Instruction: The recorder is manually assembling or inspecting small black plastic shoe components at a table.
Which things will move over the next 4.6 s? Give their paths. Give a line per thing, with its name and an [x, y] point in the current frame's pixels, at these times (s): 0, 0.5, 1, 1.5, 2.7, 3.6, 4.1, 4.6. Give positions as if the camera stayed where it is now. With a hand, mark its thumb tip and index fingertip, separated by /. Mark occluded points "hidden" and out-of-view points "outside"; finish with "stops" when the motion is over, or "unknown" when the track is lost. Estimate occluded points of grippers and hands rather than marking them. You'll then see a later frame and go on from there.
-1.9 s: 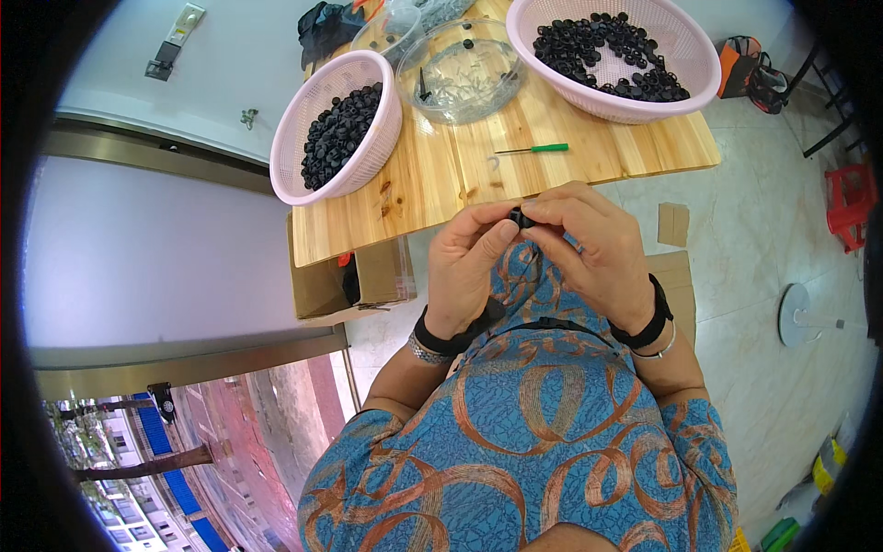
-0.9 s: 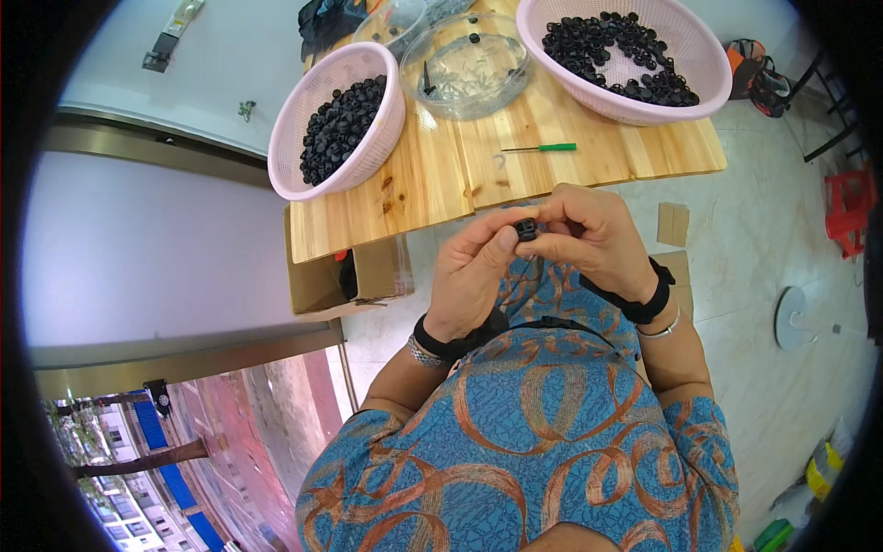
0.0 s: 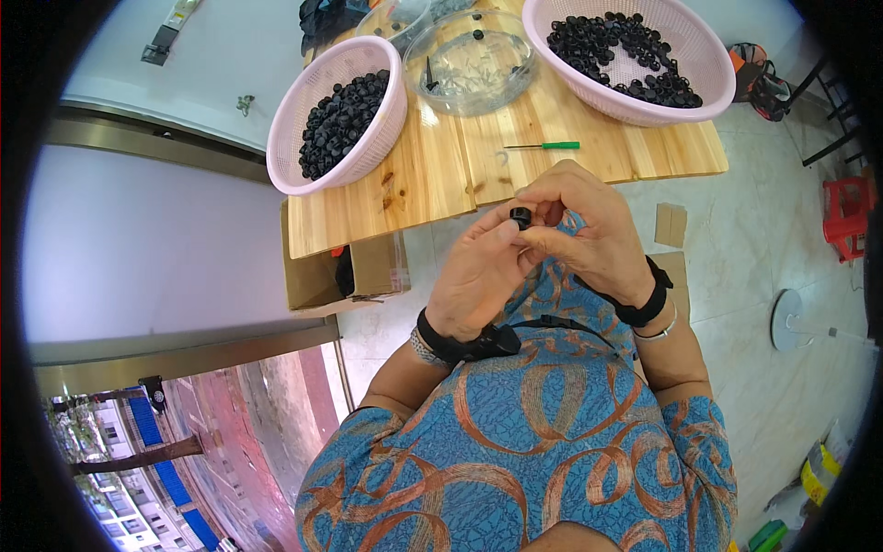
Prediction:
black plastic round insert: [523, 224] [520, 221] [531, 227] [527, 218] [535, 208] [563, 191] [557, 198] [547, 202]
left hand: [503, 216]/[536, 199] [493, 217]/[532, 202] [504, 224]/[549, 214] [504, 218]/[541, 210] [509, 210]/[532, 193] [506, 208]/[521, 189] [528, 211]/[528, 180] [531, 211]/[532, 195]
right hand: [529, 237]/[532, 203] [529, 238]/[513, 206] [533, 244]/[523, 211] [526, 240]/[515, 200] [541, 222]/[530, 195] [578, 197]/[559, 180] [576, 200]/[556, 187] [555, 214]/[545, 192]

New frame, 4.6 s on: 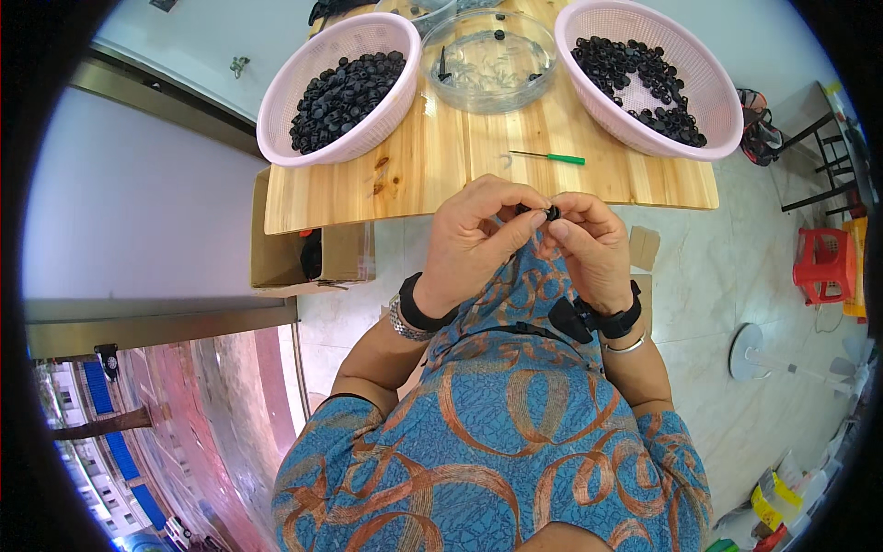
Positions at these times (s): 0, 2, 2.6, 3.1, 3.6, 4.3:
black plastic round housing: [523, 210] [505, 212] [500, 210] [506, 215] [513, 222] [520, 243]
black plastic round insert: [552, 213] [532, 221] [524, 220] [520, 221] [522, 227] [523, 246]
left hand: [538, 220]/[541, 204] [487, 221]/[495, 190] [483, 213]/[493, 185] [487, 217]/[496, 198] [496, 230]/[500, 209] [496, 239]/[507, 226]
right hand: [559, 226]/[552, 203] [536, 235]/[546, 219] [531, 237]/[542, 218] [528, 237]/[538, 220] [528, 244]/[539, 230] [523, 266]/[530, 230]

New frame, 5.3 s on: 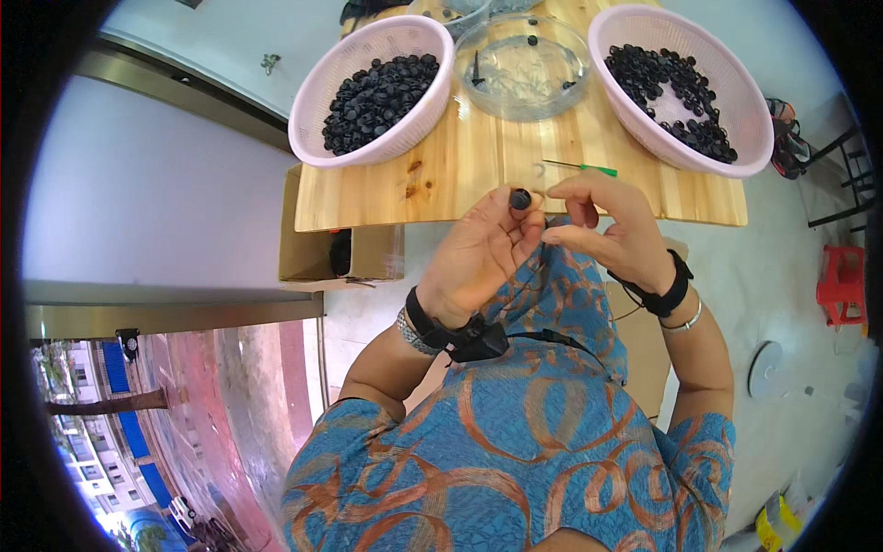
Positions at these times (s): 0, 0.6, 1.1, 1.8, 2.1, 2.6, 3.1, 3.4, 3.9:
black plastic round housing: [520, 200] [360, 87] [412, 106] [463, 174] [457, 197] [417, 162] hidden hidden hidden
black plastic round insert: [520, 200] [360, 87] [412, 106] [466, 173] [459, 197] [417, 162] hidden hidden hidden
left hand: [499, 195]/[522, 195] [342, 71]/[370, 68] [400, 75]/[423, 74] [439, 150]/[477, 188] [433, 162]/[465, 211] [391, 130]/[414, 182] [379, 21]/[359, 30] [450, 15]/[451, 14] [462, 17]/[458, 16]
right hand: [554, 240]/[560, 202] [556, 227]/[558, 208] [474, 144]/[491, 103] [462, 194]/[464, 159] [467, 214]/[476, 192] [464, 200]/[461, 167] [551, 189]/[553, 165] [571, 207]/[576, 185] [581, 202]/[588, 186]

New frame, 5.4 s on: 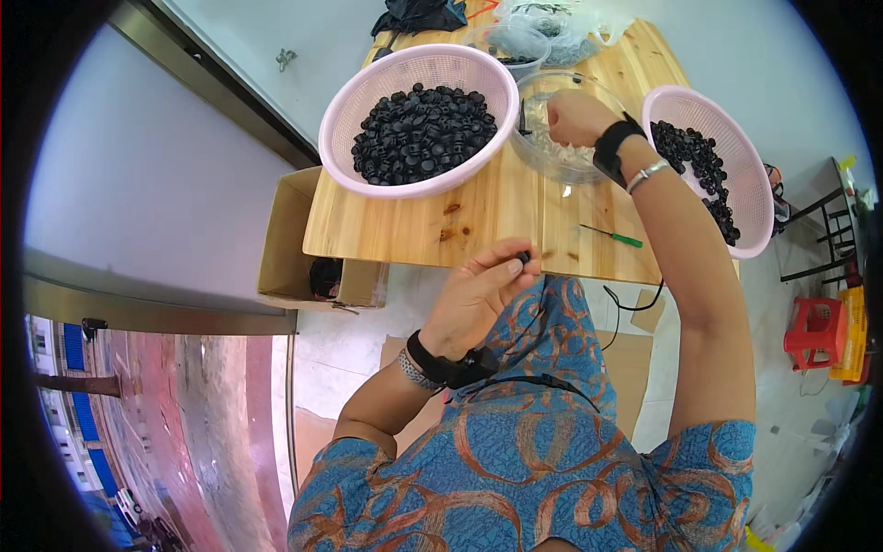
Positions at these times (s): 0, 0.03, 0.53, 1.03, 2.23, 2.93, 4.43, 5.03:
black plastic round insert: [523, 257] [522, 253] [547, 235] [574, 256] [604, 265] [600, 267] [618, 286] [622, 286]
tiny metal spring: hidden hidden [569, 204] [585, 257] [606, 266] [601, 268] [620, 285] [623, 285]
left hand: [512, 264]/[526, 244] [511, 261]/[524, 240] [539, 246]/[544, 221] [570, 270]/[569, 244] [593, 268]/[601, 254] [591, 269]/[599, 259] [600, 287]/[608, 274] [606, 286]/[610, 279]
right hand: [561, 141]/[564, 139] [556, 136]/[559, 134] [589, 198]/[574, 190] [603, 258]/[599, 241] [730, 229]/[731, 220] [687, 191]/[689, 190] [623, 304]/[622, 277] [623, 300]/[620, 277]

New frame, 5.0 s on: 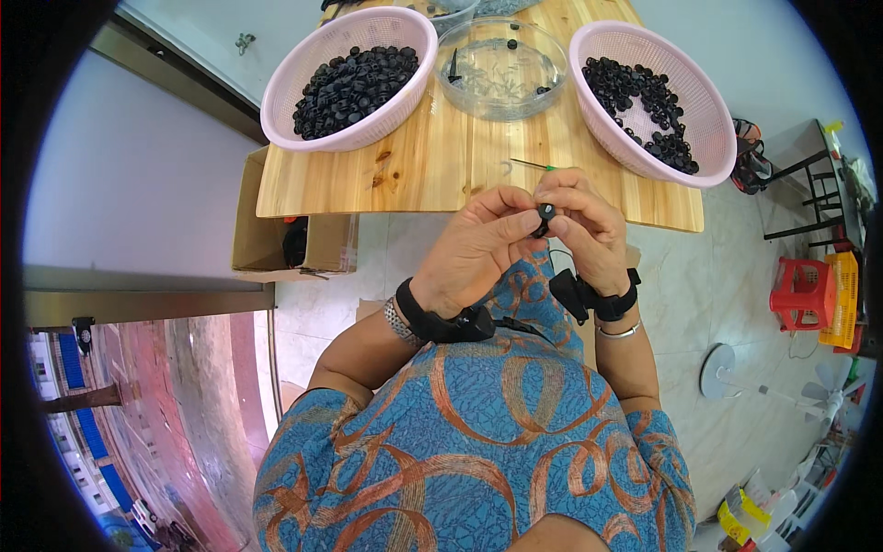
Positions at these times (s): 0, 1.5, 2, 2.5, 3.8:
black plastic round insert: [546, 211] [562, 198] [558, 204] [540, 208] [525, 208]
black plastic round housing: [539, 229] [514, 186] [521, 197] [516, 194] [508, 199]
left hand: [526, 210]/[532, 204] [499, 196]/[509, 171] [507, 208]/[517, 180] [502, 206]/[514, 178] [494, 212]/[511, 182]
right hand: [550, 227]/[544, 202] [562, 214]/[567, 186] [554, 223]/[561, 195] [541, 223]/[545, 200] [534, 223]/[544, 210]

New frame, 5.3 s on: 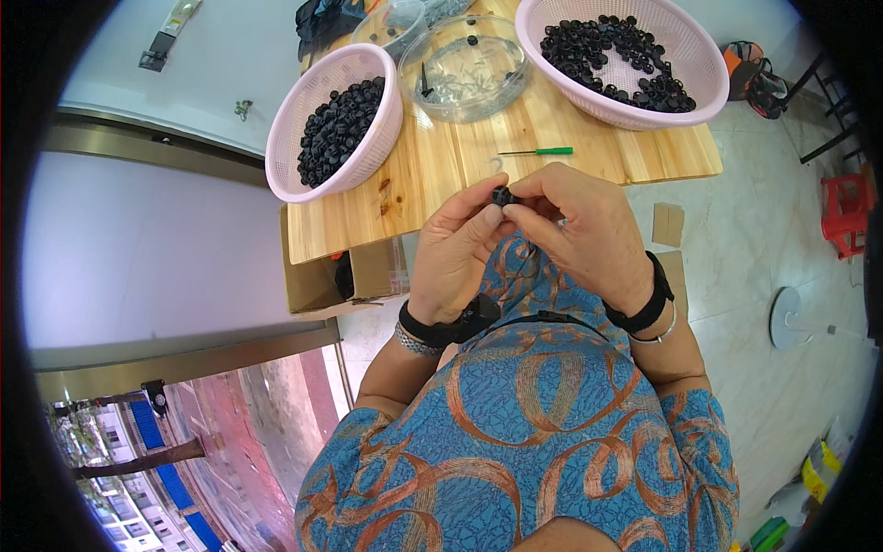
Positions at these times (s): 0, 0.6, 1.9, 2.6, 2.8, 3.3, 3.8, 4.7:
black plastic round insert: [512, 201] [517, 199] [516, 206] [524, 221] [521, 221] [520, 225] [522, 223] [522, 243]
black plastic round housing: [501, 196] [501, 194] [509, 204] [518, 215] [516, 216] [514, 222] [517, 219] [517, 239]
left hand: [491, 210]/[498, 177] [488, 207]/[497, 175] [504, 221]/[504, 189] [508, 231]/[511, 202] [508, 234]/[512, 206] [507, 239]/[512, 208] [512, 237]/[517, 207] [502, 251]/[516, 222]
right hand: [522, 212]/[531, 199] [525, 212]/[538, 198] [531, 216]/[533, 200] [526, 233]/[516, 201] [525, 237]/[514, 204] [523, 237]/[522, 211] [527, 233]/[526, 214] [524, 252]/[531, 231]

